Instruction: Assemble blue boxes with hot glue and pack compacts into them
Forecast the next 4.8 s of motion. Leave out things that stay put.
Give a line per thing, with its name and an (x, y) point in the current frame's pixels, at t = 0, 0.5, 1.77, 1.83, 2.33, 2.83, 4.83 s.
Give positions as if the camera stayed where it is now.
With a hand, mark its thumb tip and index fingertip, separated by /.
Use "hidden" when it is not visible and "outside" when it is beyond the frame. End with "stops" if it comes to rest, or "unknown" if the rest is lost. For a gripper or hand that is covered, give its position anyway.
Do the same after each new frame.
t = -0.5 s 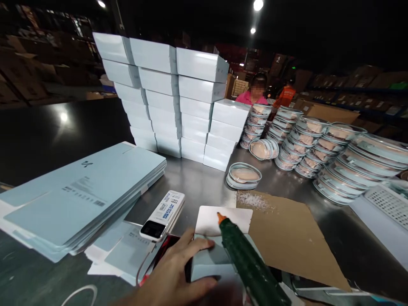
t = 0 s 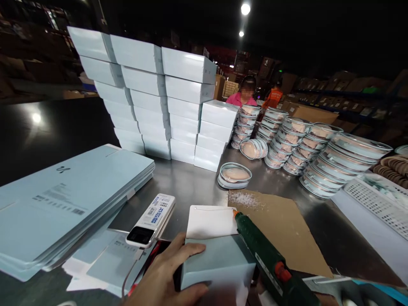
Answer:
light blue cardboard box: (215, 262) (209, 273) (214, 255) (197, 255) (166, 227) (217, 221) (209, 221)
oval clear compact case with blue trim: (235, 176) (235, 176) (235, 176) (235, 176) (229, 170) (264, 177) hidden
left hand: (196, 285)/(201, 248) (185, 304)/(196, 260) (190, 252)/(199, 211) (178, 270)/(198, 221) (141, 225)/(154, 205) (200, 234)/(203, 202) (207, 219)/(210, 199)

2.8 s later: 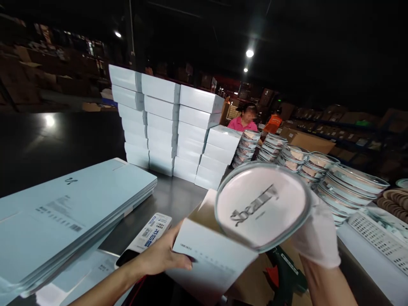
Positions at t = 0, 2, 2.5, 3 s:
light blue cardboard box: (214, 251) (205, 250) (211, 249) (207, 252)
green hot glue gun: (287, 272) hidden (264, 257) (279, 264)
left hand: (196, 265)/(201, 227) (204, 248)/(208, 224) (197, 252)/(201, 226) (182, 266)/(196, 235)

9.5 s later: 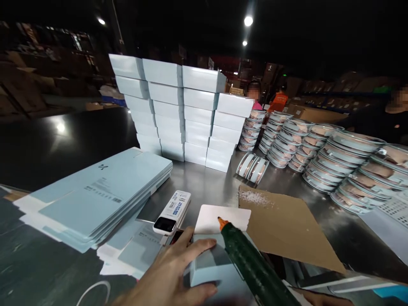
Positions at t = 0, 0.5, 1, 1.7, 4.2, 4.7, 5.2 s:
light blue cardboard box: (217, 259) (222, 263) (221, 276) (223, 283) hidden (198, 212) (228, 236)
oval clear compact case with blue trim: (258, 171) (258, 171) (258, 171) (258, 171) hidden (250, 237) (357, 238)
left hand: (207, 291)/(212, 243) (200, 286)/(207, 244) (195, 301)/(207, 257) (206, 282)/(211, 271) unknown

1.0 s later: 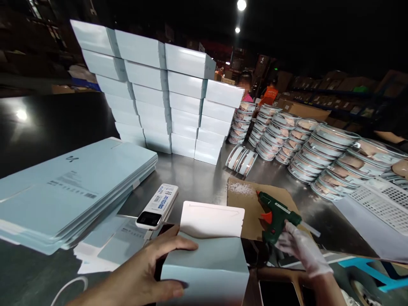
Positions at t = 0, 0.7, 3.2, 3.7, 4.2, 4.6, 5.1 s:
light blue cardboard box: (207, 263) (208, 270) hidden (185, 203) (215, 226) (226, 224) (216, 212)
oval clear compact case with blue trim: (247, 162) (247, 162) hidden (236, 225) (334, 221) (259, 211) (221, 195)
left hand: (180, 289)/(193, 247) (190, 271)/(197, 259) unknown

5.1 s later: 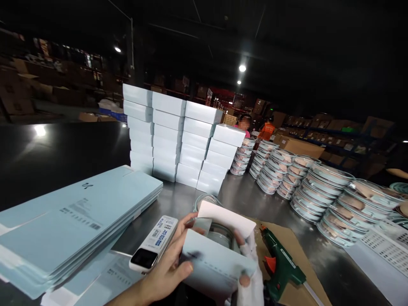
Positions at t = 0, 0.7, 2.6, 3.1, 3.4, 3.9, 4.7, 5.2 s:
light blue cardboard box: (215, 255) (213, 253) (214, 257) (211, 260) (210, 257) (286, 171) (231, 120) (231, 120)
light blue cardboard box: (83, 208) (83, 208) (83, 208) (83, 208) (83, 208) (83, 208) (82, 208) (134, 228)
green hot glue gun: (282, 262) (280, 262) hidden (270, 246) stops
left hand: (189, 258)/(202, 234) (191, 266)/(204, 236) (188, 278)/(205, 245) (191, 265)/(195, 237) (193, 256)/(201, 245) (170, 226)/(177, 206) (96, 171)/(73, 180) unknown
right hand: (241, 268)/(236, 234) (270, 272)/(286, 290) unknown

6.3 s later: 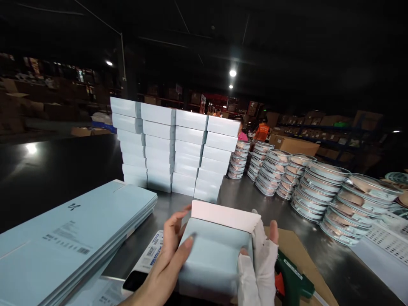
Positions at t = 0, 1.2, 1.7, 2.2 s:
light blue cardboard box: (217, 253) outside outside outside
green hot glue gun: (292, 276) hidden hidden (280, 271)
left hand: (188, 233)/(194, 215) outside/(189, 290) outside/(181, 291) outside

